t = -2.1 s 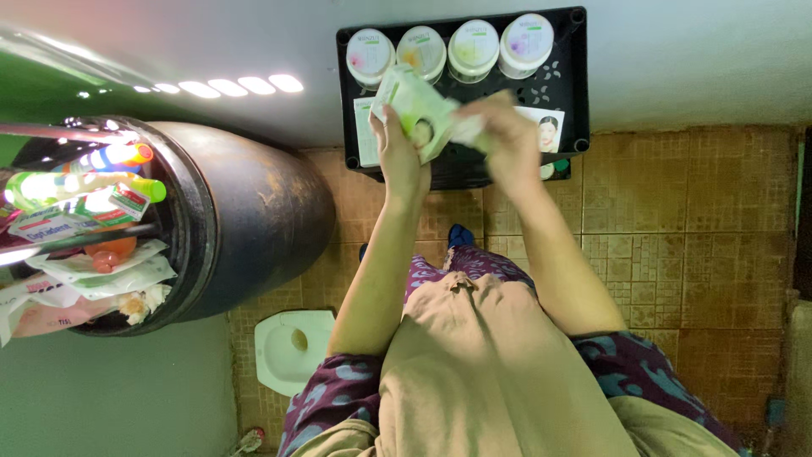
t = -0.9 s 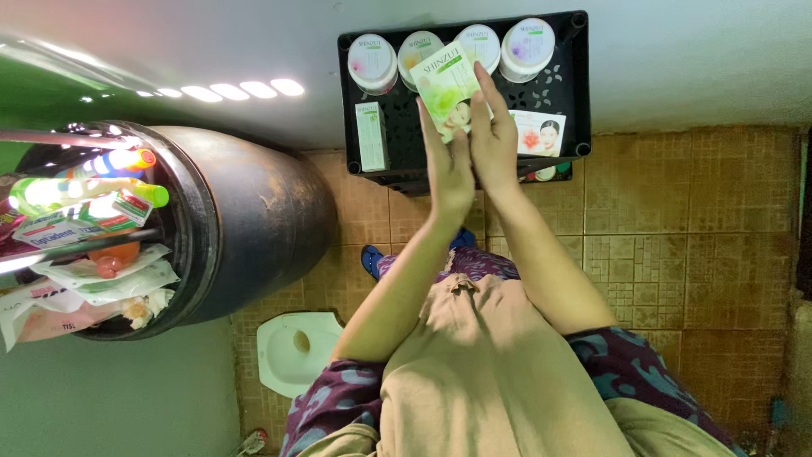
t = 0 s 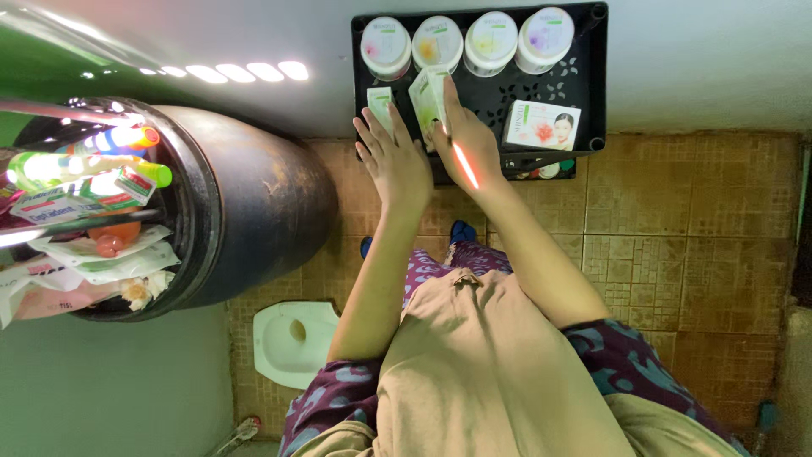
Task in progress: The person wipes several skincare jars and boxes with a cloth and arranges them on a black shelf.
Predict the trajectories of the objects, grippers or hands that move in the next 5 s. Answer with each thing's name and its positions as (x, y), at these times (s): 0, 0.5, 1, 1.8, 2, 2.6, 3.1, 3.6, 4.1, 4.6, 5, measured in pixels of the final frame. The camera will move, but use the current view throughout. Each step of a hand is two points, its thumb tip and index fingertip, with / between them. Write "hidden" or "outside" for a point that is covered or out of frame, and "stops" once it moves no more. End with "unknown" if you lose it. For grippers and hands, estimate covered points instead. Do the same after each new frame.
green-flower soap box: (430, 104) (410, 110) (402, 110) stops
red-flower soap box: (543, 126) (543, 126) (543, 126) (543, 126) (531, 119) (529, 118) (528, 120) (527, 120) (508, 94) (491, 112) (453, 103)
white wiping cloth: (457, 171) (444, 180) (433, 188) (538, 166) (564, 160) (561, 160) (563, 163) (565, 154) (526, 166) (526, 79) (462, 80)
left hand: (417, 143)/(386, 103) (404, 141)/(378, 103) (412, 141)/(374, 106) (427, 162)/(398, 114) (430, 169)/(393, 120) (429, 172)/(394, 123) (429, 173)/(395, 123) (425, 170)/(394, 120) (473, 117)/(422, 79) (466, 116)/(453, 88) (436, 100)/(428, 76)
right hand: (437, 128)/(452, 74) (403, 140)/(416, 96) (416, 142)/(405, 114) (512, 150)/(535, 97) (539, 144)/(562, 89) (533, 151)/(560, 101) (533, 150)/(560, 100) (536, 153)/(562, 104) (500, 117)/(531, 87) (547, 62)/(557, 55) (460, 115)/(458, 68)

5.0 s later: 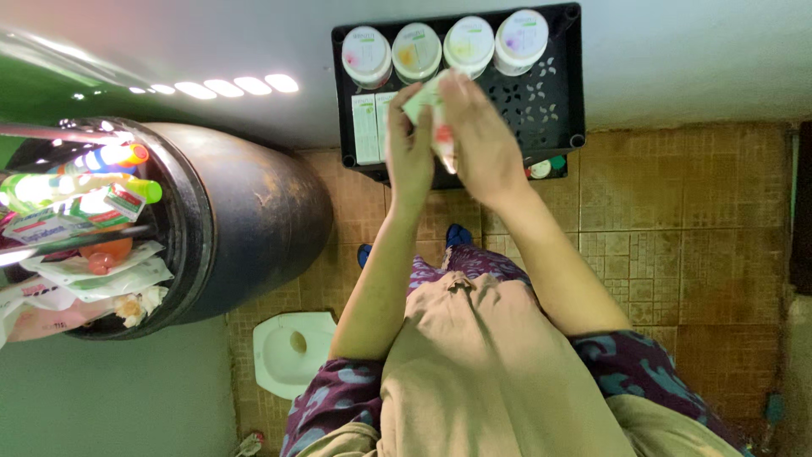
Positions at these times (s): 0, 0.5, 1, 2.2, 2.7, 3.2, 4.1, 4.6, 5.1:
red-flower soap box: (433, 117) (443, 123) (452, 129) (469, 146) (465, 156) (417, 119) (439, 122) (441, 95) (418, 112)
white wiping cloth: (452, 86) (458, 108) (474, 95) (470, 99) (469, 113) (448, 135) (468, 182) (455, 159) (444, 159)
left hand: (427, 107)/(418, 83) (417, 117)/(423, 100) (420, 106)/(438, 93) (481, 146)/(472, 114) (480, 134)/(461, 92) (380, 91)/(401, 78) (438, 97)/(419, 72) (420, 139)/(389, 104) (409, 156)/(391, 110)
right hand: (451, 120)/(447, 75) (441, 147)/(430, 111) (487, 91)/(476, 71) (482, 89)/(461, 92) (487, 98)/(470, 100) (458, 152)/(450, 119) (445, 156)/(448, 123) (437, 109)/(437, 126) (420, 126)/(434, 139)

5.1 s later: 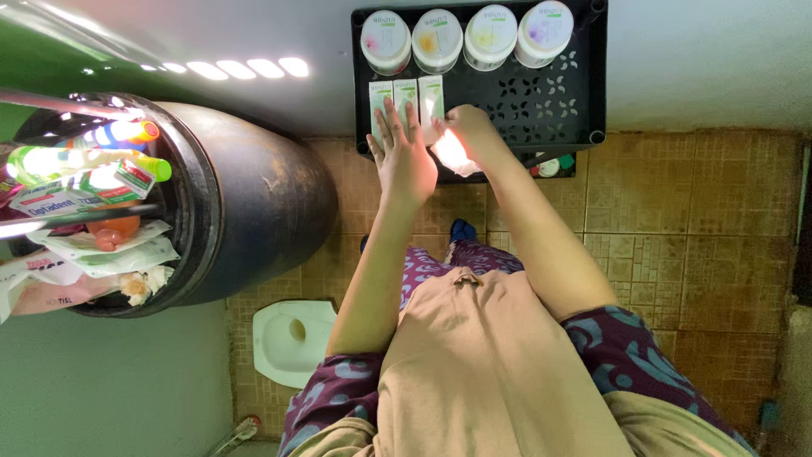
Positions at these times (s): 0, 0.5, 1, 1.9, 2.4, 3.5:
red-flower soap box: (431, 105) (430, 110) (433, 119) (433, 118) (431, 116) (433, 128)
white wiping cloth: (454, 155) (462, 165) (462, 161) (471, 161) (461, 167) hidden
left hand: (420, 149)/(405, 102) (430, 139)/(404, 103) (438, 141)/(411, 105) (426, 149)/(404, 109) (427, 153)/(407, 110) (381, 171)/(326, 132)
right hand: (432, 120)/(446, 134) (431, 142)/(437, 92) (437, 121)/(445, 87) (441, 124)/(449, 97) (432, 137)/(430, 117) (364, 146)/(367, 113)

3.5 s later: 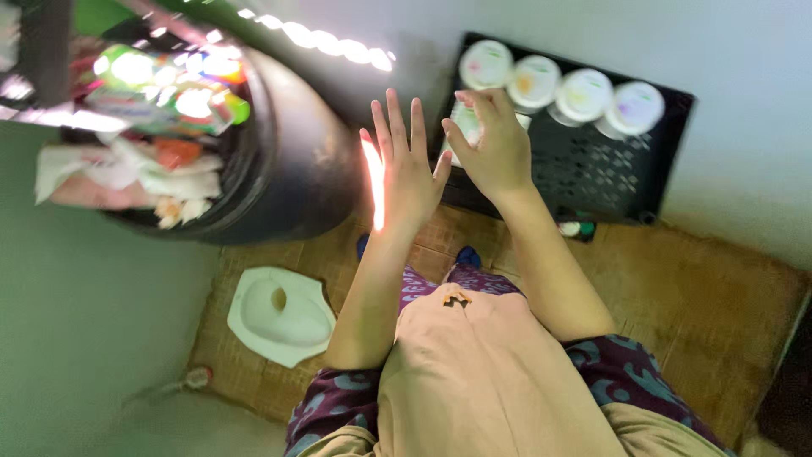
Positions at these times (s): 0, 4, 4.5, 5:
white wiping cloth: hidden (209, 32) (299, 65) (578, 195)
orange-flower soap box: hidden (65, 27) (82, 32) (451, 83)
pink-flower soap box: hidden (105, 74) (103, 72) (424, 140)
yellow-green flower soap box: hidden (147, 4) (249, 11) (586, 118)
left hand: (452, 152)/(414, 101) (139, 71)/outside (143, 59)/outside (463, 145)/(420, 48)
right hand: (447, 124)/(461, 93) outside outside (578, 130)/(594, 90)

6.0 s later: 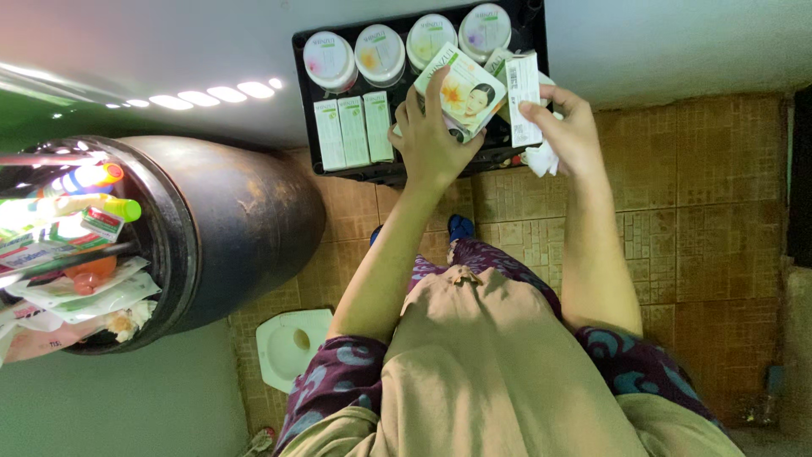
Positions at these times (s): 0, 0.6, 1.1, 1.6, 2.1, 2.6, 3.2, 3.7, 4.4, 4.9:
white wiping cloth: (542, 157) (550, 163) (557, 154) (554, 113) (531, 88) (552, 77) (527, 121) (506, 158) (494, 160) (486, 157)
orange-flower soap box: (461, 91) (481, 82) (488, 99) (471, 110) (471, 105) (473, 104) (475, 106) (473, 97) (476, 103) (476, 93)
pink-flower soap box: (454, 133) (465, 124) (454, 119) (444, 115) (434, 110) (434, 110) (434, 110) (434, 110) (438, 112) (441, 109)
blue-flower soap box: (492, 116) (508, 96) (510, 111) (489, 97) stops
white and green soap box: (497, 69) (519, 45) (509, 90) stops
yellow-green flower soap box: (524, 99) (545, 92) (548, 85) (550, 43) (504, 28) (545, 13) (479, 17) stops
left hand: (482, 137)/(442, 69) (494, 134)/(465, 61) (480, 155)/(470, 67) (489, 156)/(446, 80) (494, 146)/(430, 82) (489, 150)/(433, 82) (490, 152)/(435, 86) (475, 130)/(417, 95) (453, 109)/(412, 94) (458, 110)/(422, 96)
right hand: (526, 109)/(531, 92) (543, 102)/(546, 92) (550, 92)/(553, 91) (527, 66)/(580, 50) (503, 33)/(523, 39) (524, 35)/(576, 19) (497, 53)/outside (473, 111)/(526, 100) (473, 122)/(516, 104) (475, 115)/(506, 99)

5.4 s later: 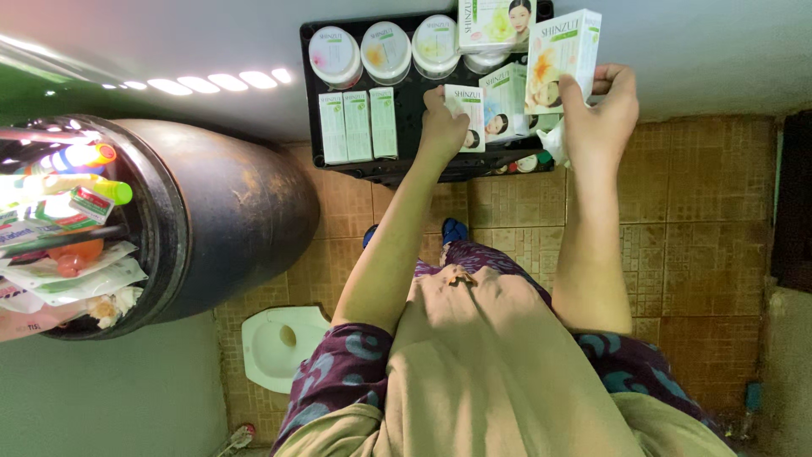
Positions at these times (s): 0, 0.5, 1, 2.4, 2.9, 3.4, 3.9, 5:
white wiping cloth: (554, 142) (560, 147) (521, 167) (507, 82) (454, 69) (484, 70) (515, 71) (510, 100)
orange-flower soap box: (562, 62) (567, 67) (491, 97) (463, 132) (443, 129) (468, 124) (449, 110) (439, 114)
pink-flower soap box: (466, 118) (482, 116) (481, 130) stops
left hand: (464, 112)/(439, 85) (478, 110)/(457, 83) (453, 96)/(458, 87) (423, 106)/(459, 88) (423, 88)/(467, 89) (425, 87)/(470, 67) (470, 145)/(445, 87) (417, 92)/(419, 65)
right hand: (568, 77)/(591, 76) (574, 81)/(598, 80) (516, 107)/(526, 101) (491, 84)/(504, 81) (454, 106)/(441, 66) (493, 82)/(477, 49) (537, 64)/(524, 50) (546, 78)/(533, 70)

